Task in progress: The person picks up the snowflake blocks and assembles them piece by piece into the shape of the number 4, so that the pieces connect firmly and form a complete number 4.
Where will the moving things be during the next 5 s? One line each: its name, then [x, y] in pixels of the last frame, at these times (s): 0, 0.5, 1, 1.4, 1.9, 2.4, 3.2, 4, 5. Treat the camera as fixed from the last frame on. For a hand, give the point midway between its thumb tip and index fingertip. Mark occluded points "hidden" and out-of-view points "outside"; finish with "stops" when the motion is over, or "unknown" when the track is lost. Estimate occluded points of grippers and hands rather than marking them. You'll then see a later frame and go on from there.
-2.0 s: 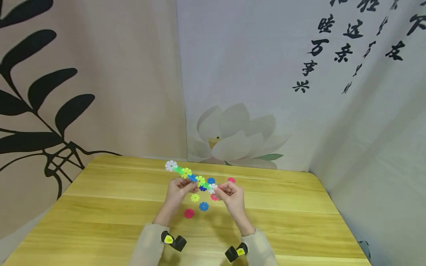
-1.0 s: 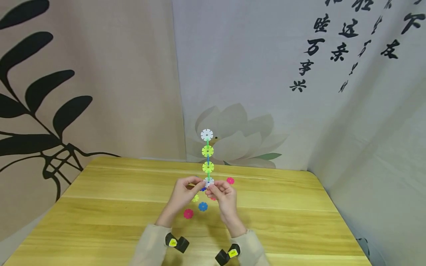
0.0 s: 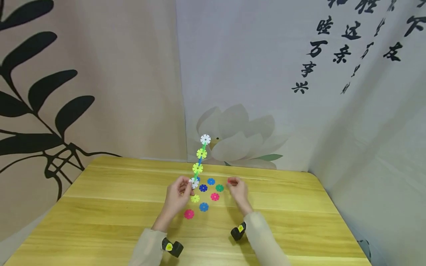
multicolored snowflake block assembly: [200, 161] [201, 163] [202, 165] [202, 165] [204, 166] [207, 167] [208, 170] [206, 166] [207, 165]
pink snowflake block: [231, 180] [231, 181] [231, 183] [225, 184] [211, 184] [204, 183] [201, 187] [200, 182] [201, 181]
right hand: [223, 182] [226, 181] [227, 184] [222, 181] [209, 182] [202, 181] [198, 185] [211, 190] [210, 200]

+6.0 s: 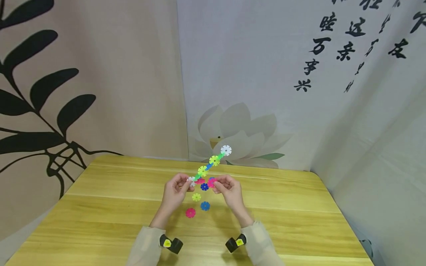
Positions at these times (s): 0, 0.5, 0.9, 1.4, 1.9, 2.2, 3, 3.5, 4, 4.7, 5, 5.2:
pink snowflake block: [212, 183] [209, 183] [208, 185] [208, 181] [205, 177] stops
green snowflake block: [220, 186] [220, 186] [220, 186] [220, 186] [220, 186] [221, 187] [221, 189] [217, 178] [213, 179] stops

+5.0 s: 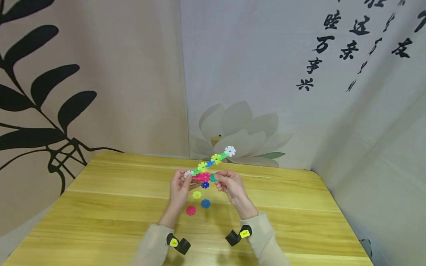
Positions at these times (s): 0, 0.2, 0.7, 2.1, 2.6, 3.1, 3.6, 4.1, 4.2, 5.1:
multicolored snowflake block assembly: [210, 164] [209, 164] [208, 166] [194, 161] stops
pink snowflake block: [198, 177] [198, 178] [195, 179] [181, 175] [180, 174] [182, 175] stops
pink snowflake block: [206, 177] [205, 177] [202, 179] [189, 174] [188, 173] [190, 174] stops
green snowflake block: [214, 177] [213, 177] [210, 179] [198, 175] [197, 175] [198, 175] stops
blue snowflake block: [206, 203] [206, 203] [206, 203] [206, 203] [206, 204] [210, 181] [209, 176] stops
left hand: [188, 174] [192, 176] [193, 178] [180, 174] [179, 173] [180, 174] [181, 175] stops
right hand: [211, 175] [211, 175] [208, 178] [201, 202] [203, 203] [209, 180] [209, 176] [208, 177] [207, 178] [207, 173]

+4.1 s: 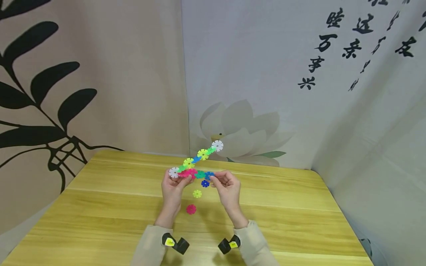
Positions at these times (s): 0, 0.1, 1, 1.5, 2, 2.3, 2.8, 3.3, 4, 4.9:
multicolored snowflake block assembly: [196, 160] [196, 160] [196, 158] [192, 159] [188, 160] [181, 158] [178, 156] [179, 157] [181, 157] [186, 160]
pink snowflake block: [183, 174] [183, 174] [184, 173] [183, 175] [179, 178] [170, 177] [167, 174] [169, 174] [169, 174] [174, 176]
pink snowflake block: [192, 174] [192, 174] [192, 173] [191, 174] [187, 176] [179, 175] [176, 172] [177, 173] [177, 172] [182, 175]
green snowflake block: [200, 174] [200, 174] [202, 173] [199, 173] [196, 174] [189, 173] [185, 171] [187, 172] [187, 172] [191, 175]
blue snowflake block: [210, 175] [209, 175] [210, 173] [208, 173] [204, 173] [197, 172] [194, 170] [195, 170] [195, 171] [199, 175]
pink snowflake block: [191, 209] [191, 209] [191, 209] [191, 209] [191, 209] [191, 209] [191, 209] [192, 210] [203, 193] [208, 177]
left hand: [183, 174] [183, 174] [184, 172] [200, 176] [198, 175] [191, 175] [188, 173] [189, 174] [189, 175] [192, 178]
right hand: [209, 177] [208, 177] [208, 172] [208, 170] [204, 171] [200, 179] [188, 207] [189, 210] [200, 190] [206, 175]

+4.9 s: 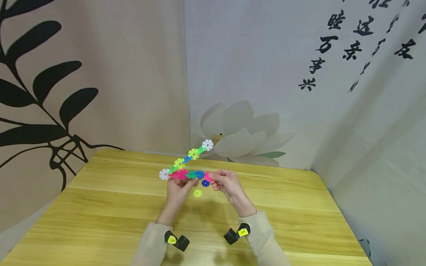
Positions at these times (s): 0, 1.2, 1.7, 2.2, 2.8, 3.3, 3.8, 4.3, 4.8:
multicolored snowflake block assembly: [187, 160] [193, 168] [192, 159] [197, 164] [189, 158] stops
green snowflake block: [192, 174] [195, 182] [194, 175] [197, 179] [194, 172] stops
blue snowflake block: [200, 174] [203, 182] [202, 176] [205, 180] [202, 172] stops
yellow snowflake block: [198, 193] [198, 193] [198, 193] [198, 193] [198, 193] [196, 192] [198, 195] [200, 190] [217, 172]
right hand: [206, 175] [207, 182] [206, 180] [208, 183] [203, 180] [193, 194] [194, 197] [199, 187] [216, 173]

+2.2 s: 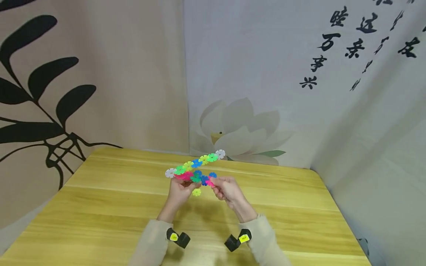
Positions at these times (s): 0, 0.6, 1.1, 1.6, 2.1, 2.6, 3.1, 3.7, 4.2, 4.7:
multicolored snowflake block assembly: [196, 163] [188, 157] [186, 155] [187, 157] [186, 157] [185, 156] [185, 157] [184, 158] [186, 159] [186, 156]
green snowflake block: [196, 178] [193, 172] [191, 170] [192, 172] [191, 172] [190, 171] [190, 172] [189, 173] [191, 174] [191, 171]
blue snowflake block: [204, 180] [201, 171] [199, 170] [200, 172] [199, 172] [199, 171] [198, 171] [198, 172] [200, 174] [200, 171]
pink snowflake block: [210, 182] [209, 173] [207, 171] [208, 174] [207, 173] [207, 173] [206, 173] [206, 173] [207, 176] [208, 171]
yellow snowflake block: [196, 192] [196, 192] [195, 192] [197, 194] [199, 189] [216, 171] [215, 173] [215, 173] [215, 175] [216, 172]
left hand: [196, 180] [194, 174] [192, 173] [192, 175] [191, 175] [192, 174] [191, 174] [192, 175] [194, 177] [193, 170]
right hand: [208, 183] [203, 179] [192, 193] [193, 196] [198, 186] [215, 173] [216, 172] [214, 172] [214, 175] [215, 171]

